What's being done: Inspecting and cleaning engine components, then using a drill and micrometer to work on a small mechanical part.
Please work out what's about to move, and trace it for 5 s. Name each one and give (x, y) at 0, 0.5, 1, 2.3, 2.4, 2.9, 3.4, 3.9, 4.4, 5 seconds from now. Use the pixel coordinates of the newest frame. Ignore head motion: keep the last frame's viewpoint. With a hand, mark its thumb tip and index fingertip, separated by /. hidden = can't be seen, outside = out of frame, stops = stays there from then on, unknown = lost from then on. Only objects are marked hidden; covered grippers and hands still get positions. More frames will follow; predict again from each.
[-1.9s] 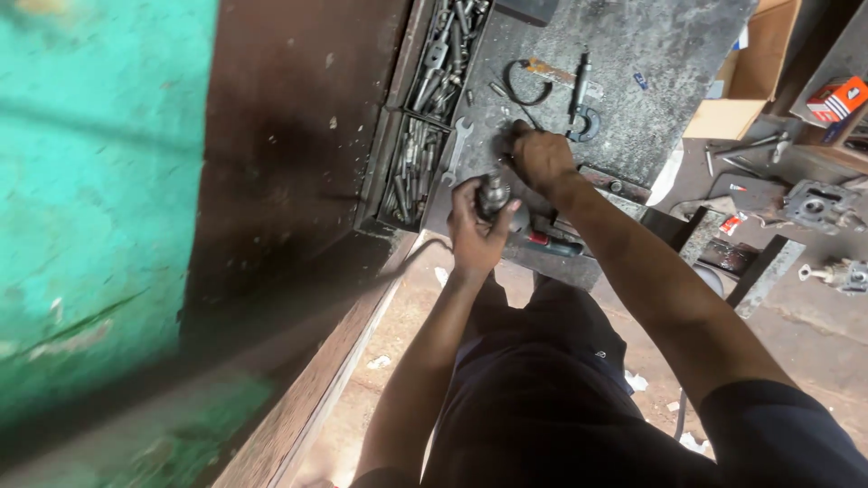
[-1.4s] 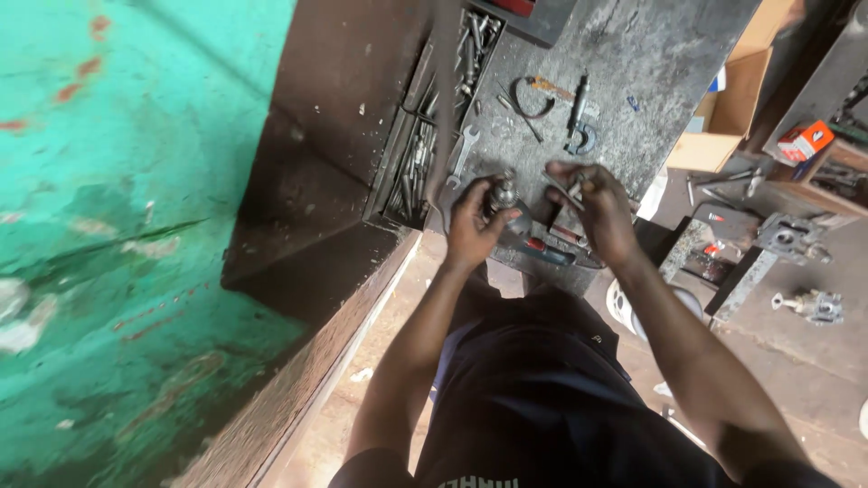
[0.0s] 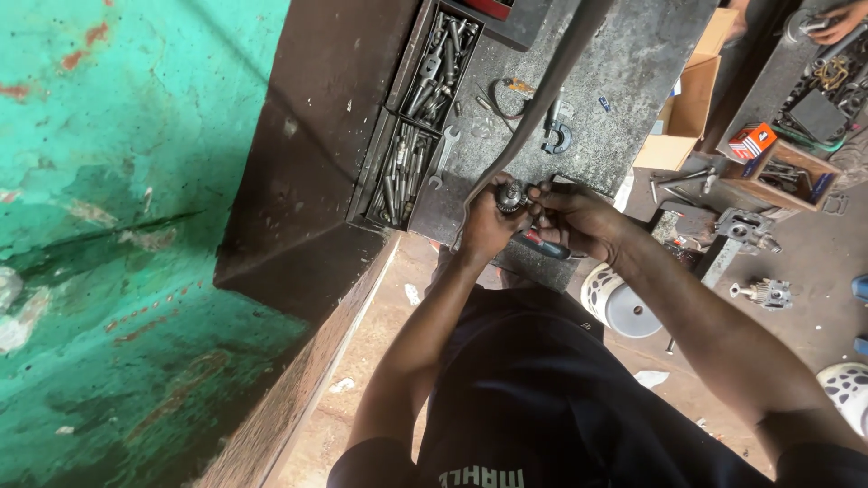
blue-grey electric drill: (517, 213) (507, 209) (484, 210) (480, 239) stops
T-shaped chuck key: (542, 198) hidden hidden (494, 208) (496, 208) (532, 242) (501, 242) (500, 238) hidden hidden
long metal tool bit: (509, 195) (502, 196) (481, 204) hidden hidden (477, 233) (471, 240) (471, 241) (473, 240) (500, 233)
left hand: (529, 208)/(512, 182) (525, 205)/(503, 191) (476, 189)/(481, 191) (474, 248)/(476, 212) (472, 247)/(479, 211) (494, 246)/(478, 213) (488, 253)/(478, 221) (488, 254)/(481, 219) (487, 254)/(480, 218) (485, 254)/(474, 216)
right hand: (540, 191)/(533, 195) (516, 193)/(517, 213) (503, 186)/(509, 174) (474, 243)/(474, 224) (473, 244)/(473, 223) (523, 247)/(509, 242) (510, 243)/(496, 244) (508, 238)/(496, 236) (508, 230)/(497, 232) (513, 248)/(494, 249)

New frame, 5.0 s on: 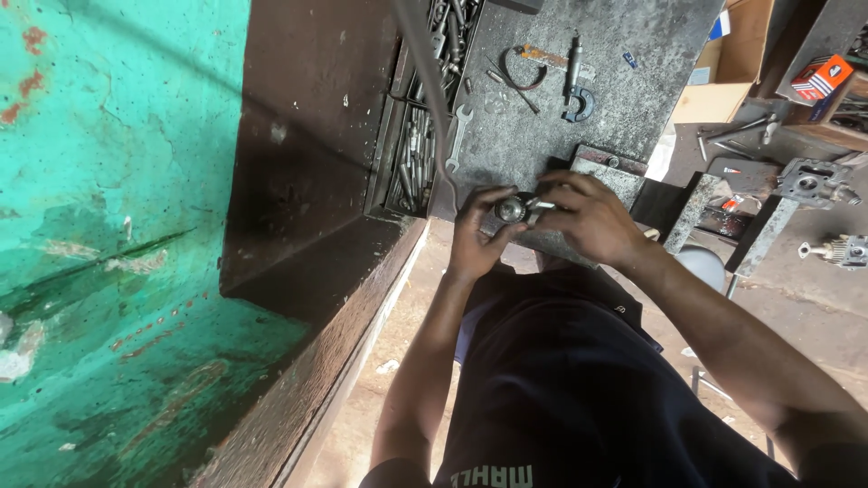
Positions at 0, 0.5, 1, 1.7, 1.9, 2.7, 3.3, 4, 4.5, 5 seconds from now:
blue-grey electric drill: (513, 213) (510, 214) (522, 204) (524, 194) (526, 192) (530, 205) (523, 209) (533, 201) (535, 204) (521, 196)
T-shaped chuck key: hidden (559, 204) (522, 171) (481, 135) stops
short metal pin: (495, 76) (495, 76) (495, 76) (491, 61) (529, 94) (529, 211) (527, 203) (525, 193) (536, 198) (531, 189)
long metal tool bit: (540, 205) (549, 164) (481, 119) (479, 102) stops
left hand: (525, 227)/(511, 190) (532, 224)/(506, 191) (526, 219)/(503, 187) (526, 208)/(498, 174) (529, 206)/(498, 173) (535, 217)/(518, 178) (536, 213)/(529, 176) (527, 187)/(528, 186) (528, 193)/(528, 191) (544, 181)/(531, 184)
right hand: (554, 219)/(535, 221) (519, 206)/(528, 193) (483, 136)/(494, 123) (494, 83)/(504, 61) (513, 119)/(515, 111) (540, 209)/(522, 188) (539, 218)/(510, 194) (566, 198)/(563, 155) (563, 219)/(567, 155) (566, 217)/(568, 158)

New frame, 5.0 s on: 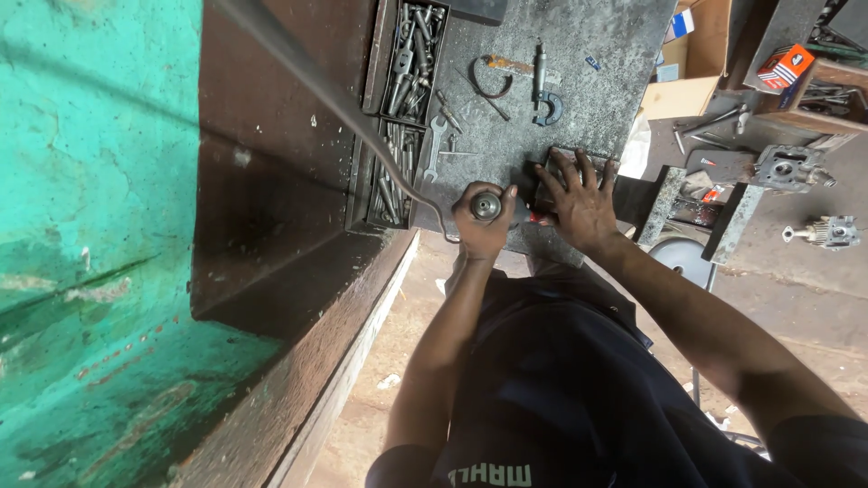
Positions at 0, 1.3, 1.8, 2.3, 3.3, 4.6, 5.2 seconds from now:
blue-grey electric drill: (494, 207) (493, 189) (573, 87) (585, 69) (574, 82) stops
dark emery cloth strip: (483, 88) (478, 39) (794, 48) (717, 82) (758, 39) (701, 88) (684, 103)
short metal pin: (486, 206) (488, 179) (694, 119) (695, 72) (688, 88) stops
left hand: (514, 190)/(501, 194) (509, 177)/(495, 173) (646, 104)/(659, 100) (564, 101)/(541, 61) (551, 117)/(523, 74) stops
right hand: (543, 222)/(539, 164) (495, 94)/(486, 72) (749, 89)/(753, 75) (693, 106)/(687, 101) (734, 61)/(724, 61) (692, 95)/(688, 83) (724, 81)/(689, 91)

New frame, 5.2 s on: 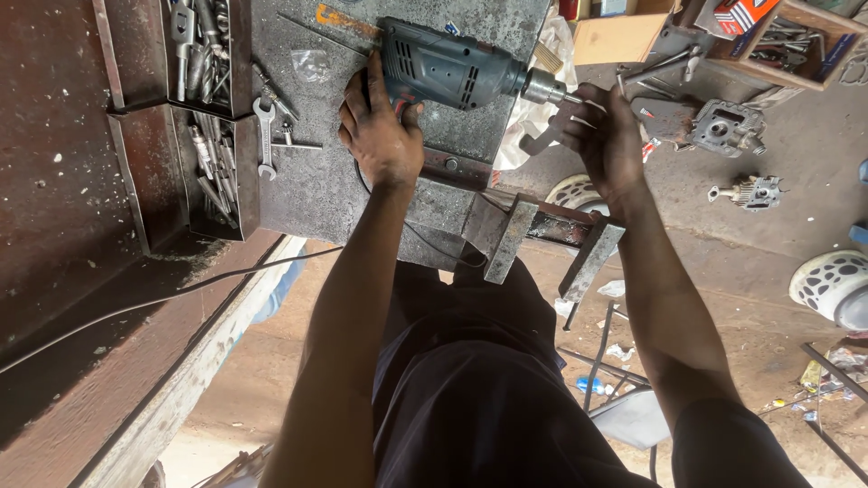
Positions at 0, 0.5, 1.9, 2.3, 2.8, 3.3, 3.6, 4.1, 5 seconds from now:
dark emery cloth strip: (545, 136) (555, 126) (556, 114) (571, 114) (568, 115) (569, 118) (590, 117) (577, 113) (558, 119)
left hand: (417, 108)/(370, 54) (418, 110)/(371, 56) (415, 111)/(371, 56) (416, 112)/(372, 56) (416, 111)/(372, 57) (419, 111)/(374, 56) (418, 111)/(374, 58) (414, 109)/(360, 69) (410, 112)/(366, 71)
right hand: (618, 89)/(581, 92) (598, 76)/(578, 98) (575, 108)/(576, 102) (565, 119)/(567, 108) (564, 119)/(568, 99) (561, 117)/(571, 97) (583, 116)/(588, 99) (571, 116)/(578, 102) (571, 113)/(573, 102)

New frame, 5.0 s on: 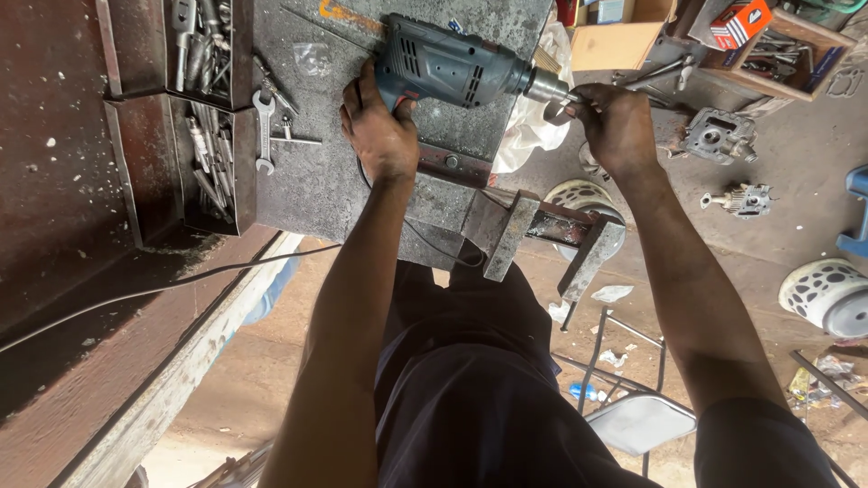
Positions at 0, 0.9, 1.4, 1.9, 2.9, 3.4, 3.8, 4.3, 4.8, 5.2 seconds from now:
dark emery cloth strip: (557, 111) (559, 114) (578, 121) (566, 119) (559, 124) (555, 131) (569, 113) (561, 132) (593, 115) (570, 102)
right hand: (570, 105)/(572, 95) (575, 105)/(576, 95) (593, 119)/(605, 106) (577, 109)/(585, 87) (577, 105)/(579, 92) (583, 100)/(580, 96) (576, 100)/(576, 88) (585, 93)/(579, 93) (609, 105)/(602, 98) (579, 101)/(582, 89)

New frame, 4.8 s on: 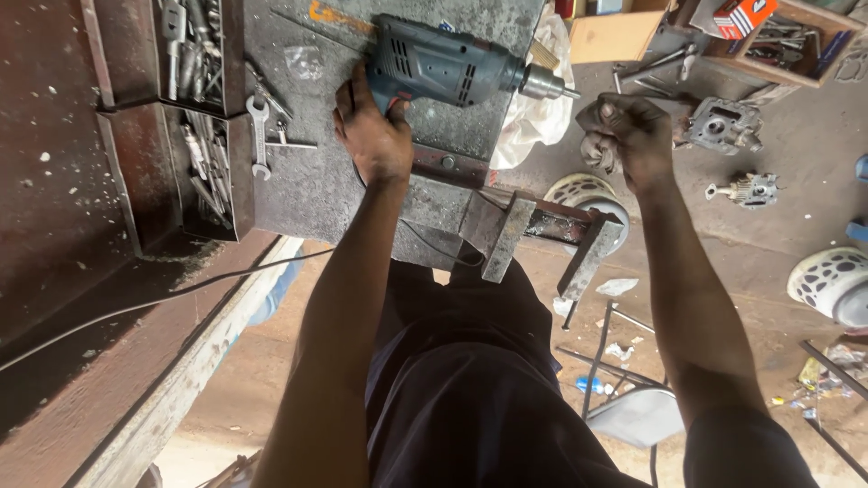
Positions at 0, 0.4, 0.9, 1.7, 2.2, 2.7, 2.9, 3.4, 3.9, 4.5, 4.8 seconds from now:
blue-grey electric drill: (439, 64) (441, 66) (441, 67) (441, 69) (440, 67) (444, 65) (443, 66) (451, 67) (441, 71) (390, 70) (390, 70)
dark emery cloth strip: (590, 117) (566, 104) (561, 115) (561, 114) (556, 116) (561, 119) (562, 120) (565, 122) (550, 99) (264, 43) (264, 43)
left hand: (401, 106)/(357, 62) (403, 106)/(356, 64) (401, 107)/(359, 63) (402, 109)/(360, 64) (402, 109)/(359, 64) (403, 109)/(362, 62) (403, 109)/(362, 63) (408, 106)/(364, 63) (421, 108)/(361, 62) (276, 105)/(282, 108) (264, 93)/(260, 90)
right hand: (606, 106)/(598, 99) (575, 103)/(578, 91) (569, 107)/(572, 94) (566, 106)/(569, 92) (566, 107)/(567, 96) (570, 106)/(572, 94) (577, 108)/(578, 96) (581, 106)/(579, 99) (639, 63)/(622, 49) outside outside

